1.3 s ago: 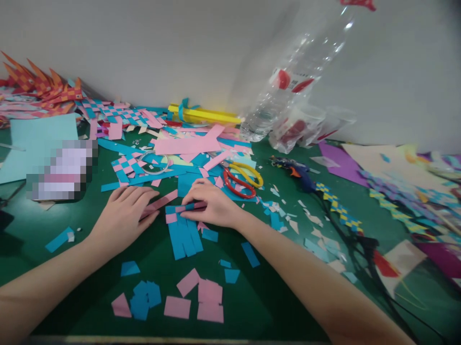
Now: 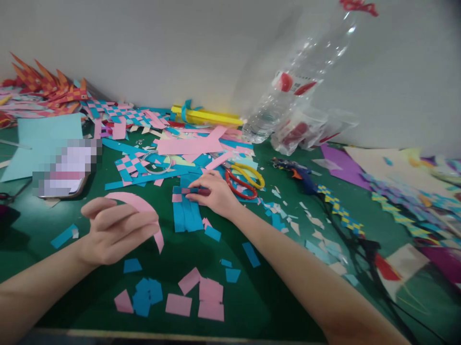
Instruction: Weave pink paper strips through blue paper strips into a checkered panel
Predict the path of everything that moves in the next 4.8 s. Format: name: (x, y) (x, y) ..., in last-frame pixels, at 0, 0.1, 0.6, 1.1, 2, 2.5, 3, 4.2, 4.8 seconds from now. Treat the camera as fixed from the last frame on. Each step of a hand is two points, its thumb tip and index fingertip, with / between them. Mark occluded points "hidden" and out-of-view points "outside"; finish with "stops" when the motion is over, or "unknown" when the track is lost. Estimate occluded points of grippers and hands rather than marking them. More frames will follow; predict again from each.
blue and pink woven paper panel: (187, 204) (187, 203) (187, 192) stops
pink paper strip: (144, 207) (142, 208) (155, 214) (169, 223) (158, 202) (159, 210) (166, 209) (130, 155) (129, 157)
pink paper strip: (219, 160) (219, 160) (219, 160) (219, 160) (219, 160) (219, 160) (219, 160) (217, 160) (170, 192)
left hand: (140, 218)/(156, 221) (138, 225)/(156, 236) (148, 233)/(163, 236) (155, 231)/(173, 230) (138, 189)/(114, 164) (163, 213)/(165, 221) (168, 226)/(166, 231) (133, 180)/(135, 165) (153, 207)/(165, 198)
right hand: (185, 197)/(188, 191) (185, 196)/(187, 189) (190, 192)/(181, 186) (167, 237)/(160, 216) (173, 224)/(170, 223) (169, 233)/(169, 229) (173, 229)/(169, 227) (212, 169)/(211, 161) (185, 223)/(165, 223)

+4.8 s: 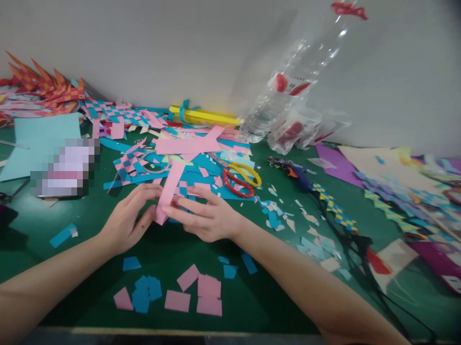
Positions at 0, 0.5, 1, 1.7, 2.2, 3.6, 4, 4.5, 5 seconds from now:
blue and pink woven paper panel: (186, 194) (186, 194) (184, 199) (184, 200) (185, 203) (183, 207) stops
pink paper strip: (169, 190) (157, 169) (155, 171) (132, 178) (145, 183) (161, 202) (156, 198) stops
left hand: (152, 205)/(164, 196) (151, 197)/(150, 200) (146, 193)/(141, 192) (121, 176)/(127, 186) (143, 189)/(147, 189) (163, 209)/(163, 207) (156, 202)/(158, 201) (151, 200)/(158, 191) (148, 199)/(150, 177)
right hand: (184, 221)/(164, 221) (193, 199)/(184, 198) (186, 189)/(182, 180) (197, 190)/(187, 182) (197, 188)/(188, 187) (177, 210)/(176, 200) (177, 211)/(175, 200) (187, 197)/(180, 197) (169, 237)/(172, 206)

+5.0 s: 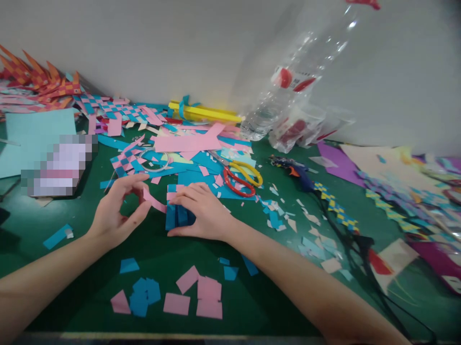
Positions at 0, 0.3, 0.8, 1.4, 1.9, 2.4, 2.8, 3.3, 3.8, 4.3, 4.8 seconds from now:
pink paper strip: (153, 200) (154, 201) (154, 201) (160, 206) (173, 218) (188, 206) (185, 209) (189, 208) (189, 208) (188, 208) (186, 212)
left hand: (145, 200)/(147, 176) (148, 199)/(156, 187) (151, 200)/(157, 190) (165, 215)/(171, 196) (165, 219)/(175, 208) (166, 221)/(178, 213) (167, 225)/(178, 214) (167, 225)/(167, 224) (171, 230)/(188, 213) (174, 235)/(185, 215) (173, 233)/(181, 219)
right hand: (167, 238)/(171, 206) (168, 237)/(171, 206) (172, 221)/(170, 212) (181, 195)/(182, 202) (182, 195)/(180, 198) (185, 191)/(186, 198) (183, 193)/(181, 197) (205, 187)/(187, 198) (195, 190)/(187, 195) (199, 202)/(194, 204) (186, 234)/(188, 223)

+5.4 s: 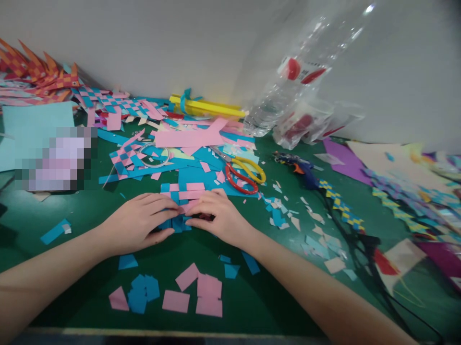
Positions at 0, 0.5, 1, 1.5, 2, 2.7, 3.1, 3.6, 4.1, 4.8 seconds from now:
pink paper strip: (185, 208) (186, 207) (185, 200) (185, 196) (187, 207) (179, 208) (182, 209) (183, 211) (181, 210) (184, 213)
left hand: (173, 228)/(182, 215) (173, 231)/(181, 218) (167, 220)/(179, 209) (165, 218)/(175, 211) (169, 227)/(180, 220) (157, 207)/(154, 211) (167, 220)/(165, 218) (158, 212)/(168, 203) (160, 219)/(172, 203) (165, 219)/(175, 212)
right hand: (184, 224)/(186, 219) (186, 218)/(187, 217) (189, 208)/(191, 207) (199, 191)/(199, 197) (197, 195)/(196, 201) (185, 220)/(188, 186) (180, 226)/(185, 190) (208, 203)/(202, 207) (198, 213)/(192, 213) (201, 209)/(189, 191)

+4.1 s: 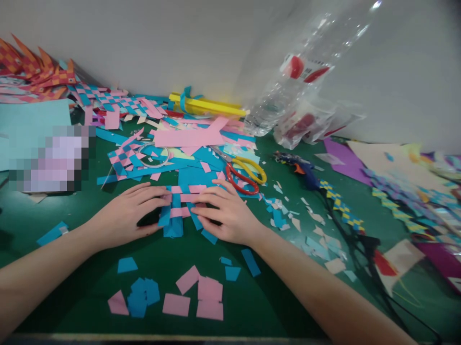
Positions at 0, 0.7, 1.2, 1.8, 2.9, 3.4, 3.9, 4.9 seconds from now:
left hand: (160, 221)/(172, 204) (165, 222)/(175, 214) (165, 225)/(178, 204) (163, 216)/(176, 206) (163, 230)/(178, 221) (164, 233)/(180, 219) (165, 231)/(182, 215) (166, 231)/(183, 215)
right hand: (199, 215)/(192, 215) (201, 211)/(189, 192) (203, 217)/(194, 205) (188, 225)/(180, 188) (190, 210)/(179, 187) (193, 215)/(180, 187) (195, 206)/(179, 185) (192, 197)/(176, 181)

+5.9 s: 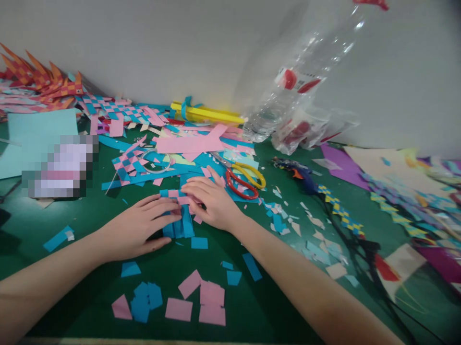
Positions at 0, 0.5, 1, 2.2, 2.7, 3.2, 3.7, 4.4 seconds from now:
blue and pink woven paper panel: (178, 211) (177, 208) (176, 209) (181, 214) (182, 217) (183, 216) (184, 216) (187, 216)
left hand: (168, 237)/(184, 220) (162, 215)/(170, 198) (152, 206)/(160, 192) (162, 215)/(172, 195) (168, 230)/(172, 197) (167, 222)/(174, 200) (166, 220)/(179, 212) (167, 221)/(178, 220)
right hand: (189, 199)/(180, 195) (191, 208)/(183, 195) (195, 212)/(185, 196) (195, 215)/(179, 195) (193, 216)/(180, 196) (187, 224)/(175, 198) (187, 226)/(176, 198) (188, 221)/(177, 199)

